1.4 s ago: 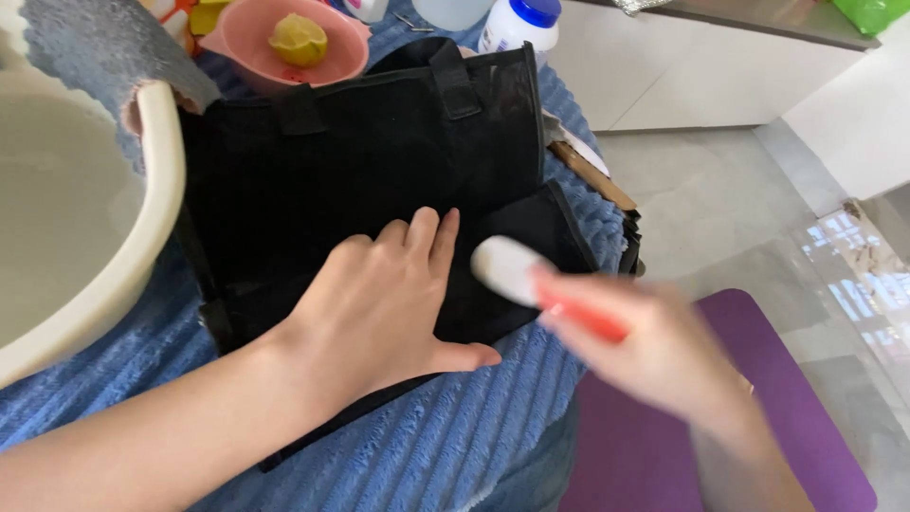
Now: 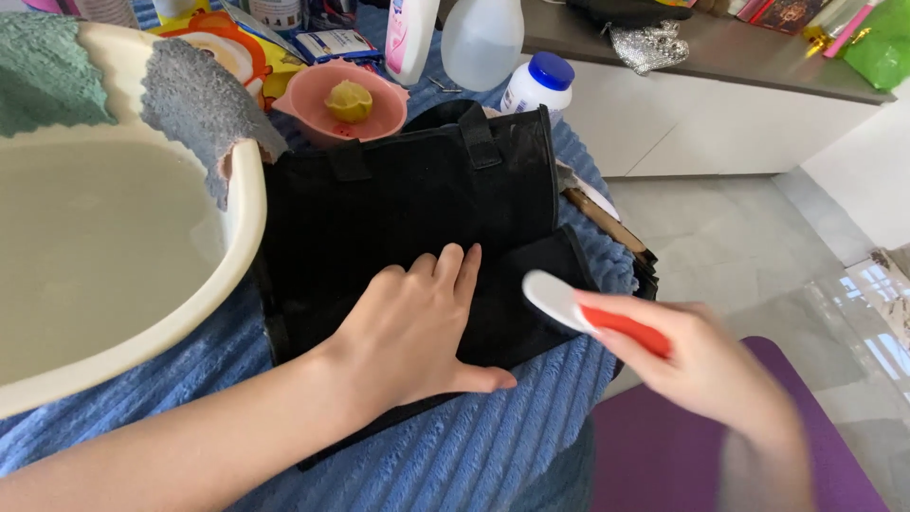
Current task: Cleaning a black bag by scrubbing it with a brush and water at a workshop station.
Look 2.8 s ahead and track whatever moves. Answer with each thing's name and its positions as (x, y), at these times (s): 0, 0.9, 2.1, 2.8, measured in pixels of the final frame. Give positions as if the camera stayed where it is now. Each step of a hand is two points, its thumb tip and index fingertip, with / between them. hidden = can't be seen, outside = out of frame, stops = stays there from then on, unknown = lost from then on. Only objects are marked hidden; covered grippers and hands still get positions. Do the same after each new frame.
black mesh bag: (419, 242) (424, 247) (604, 364) (666, 343)
white and red scrub brush: (590, 314) (544, 368) outside outside
left hand: (514, 389)/(474, 245) (514, 399)/(471, 243) (531, 498)/outside outside/(651, 473)
right hand: (605, 349)/(576, 307) (560, 395)/(533, 347) (798, 348)/(880, 271) (813, 402)/outside

